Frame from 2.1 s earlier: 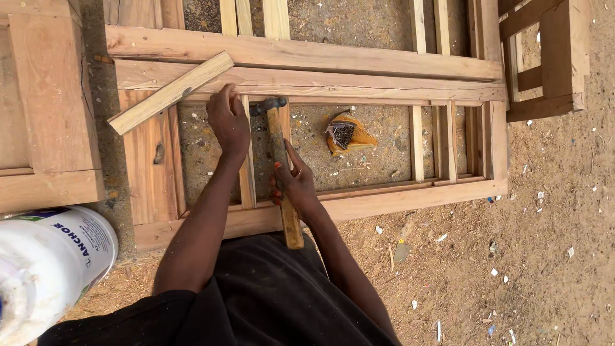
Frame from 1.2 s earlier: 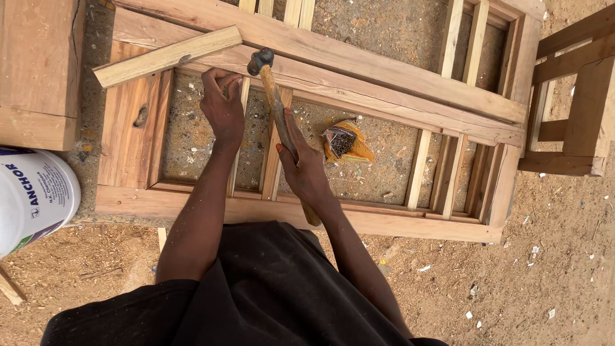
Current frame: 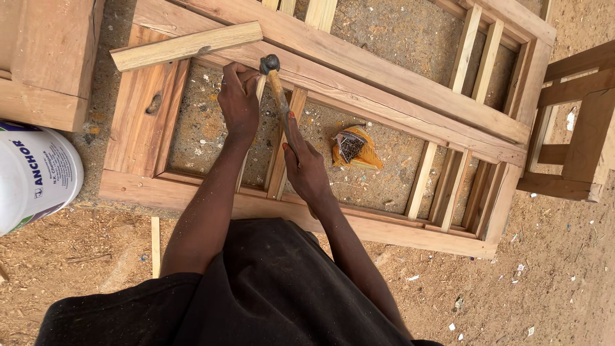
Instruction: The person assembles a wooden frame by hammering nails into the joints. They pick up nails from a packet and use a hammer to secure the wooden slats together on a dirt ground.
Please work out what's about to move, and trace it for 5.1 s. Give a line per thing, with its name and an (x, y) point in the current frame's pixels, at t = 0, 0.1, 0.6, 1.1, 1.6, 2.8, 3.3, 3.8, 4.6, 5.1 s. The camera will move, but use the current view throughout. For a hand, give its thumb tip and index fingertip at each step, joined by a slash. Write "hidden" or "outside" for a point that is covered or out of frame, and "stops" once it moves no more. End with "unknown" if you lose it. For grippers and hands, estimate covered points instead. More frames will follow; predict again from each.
ball-peen hammer with wooden handle: (287, 125) (288, 125) (303, 144) (312, 159) (304, 171) (310, 148) (305, 134) (302, 131) (298, 126) (299, 120)
left hand: (254, 77)/(244, 69) (254, 77)/(244, 69) (262, 84)/(241, 54) (268, 89)/(246, 61) (275, 110)/(248, 79) unknown
right hand: (284, 147)/(291, 113) (284, 148)/(291, 114) (297, 153)/(313, 119) (301, 175)/(323, 144) (294, 184)/(315, 154) (303, 184)/(310, 163) (309, 175)/(313, 170) (297, 182)/(299, 166) (300, 156)/(313, 153) (299, 154)/(312, 153)

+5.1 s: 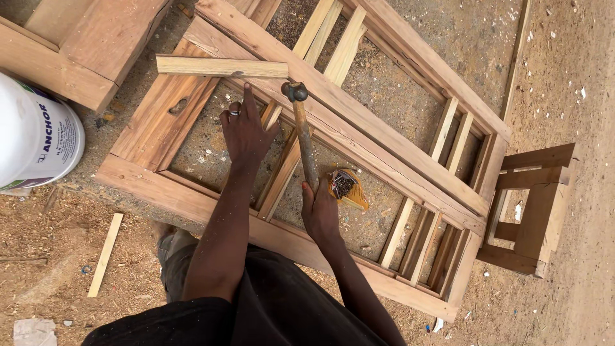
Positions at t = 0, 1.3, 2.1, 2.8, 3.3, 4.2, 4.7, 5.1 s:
ball-peen hammer with wooden handle: (307, 157) (302, 164) (301, 160) (306, 157) (306, 161) (320, 204) (312, 283) (308, 286)
left hand: (278, 126)/(243, 87) (278, 126)/(244, 87) (275, 125)/(242, 87) (278, 126)/(247, 86) (279, 125)/(248, 84) (278, 134)/(262, 96) (288, 126)/(278, 104) (282, 119)/(292, 108)
right hand: (303, 187)/(313, 189) (294, 187)/(301, 192) (296, 184)/(303, 191) (298, 189)/(305, 196) (295, 191)/(303, 196) (314, 222)/(308, 235) (305, 302)/(292, 313) (299, 305)/(284, 313)

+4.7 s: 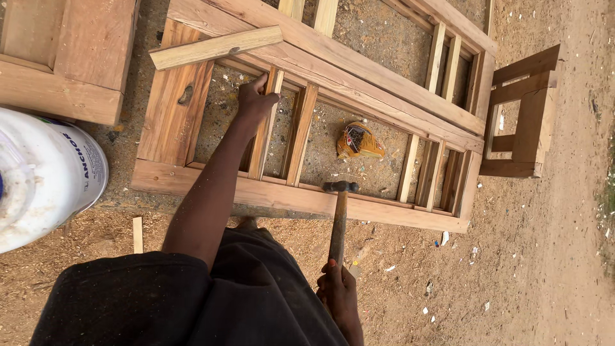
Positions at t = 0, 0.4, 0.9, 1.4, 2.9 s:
ball-peen hammer with wooden handle: (337, 240) (335, 244) (360, 241) (379, 239) (362, 200)
left hand: (279, 96)/(263, 75) (272, 89)/(279, 76) (270, 81)/(274, 39) (268, 57)/(265, 60) (186, 33)/(177, 6)
right hand: (333, 259)/(323, 271) (330, 263)/(317, 272) (353, 260)/(343, 271) (373, 258)/(364, 267) (403, 254)/(394, 271)

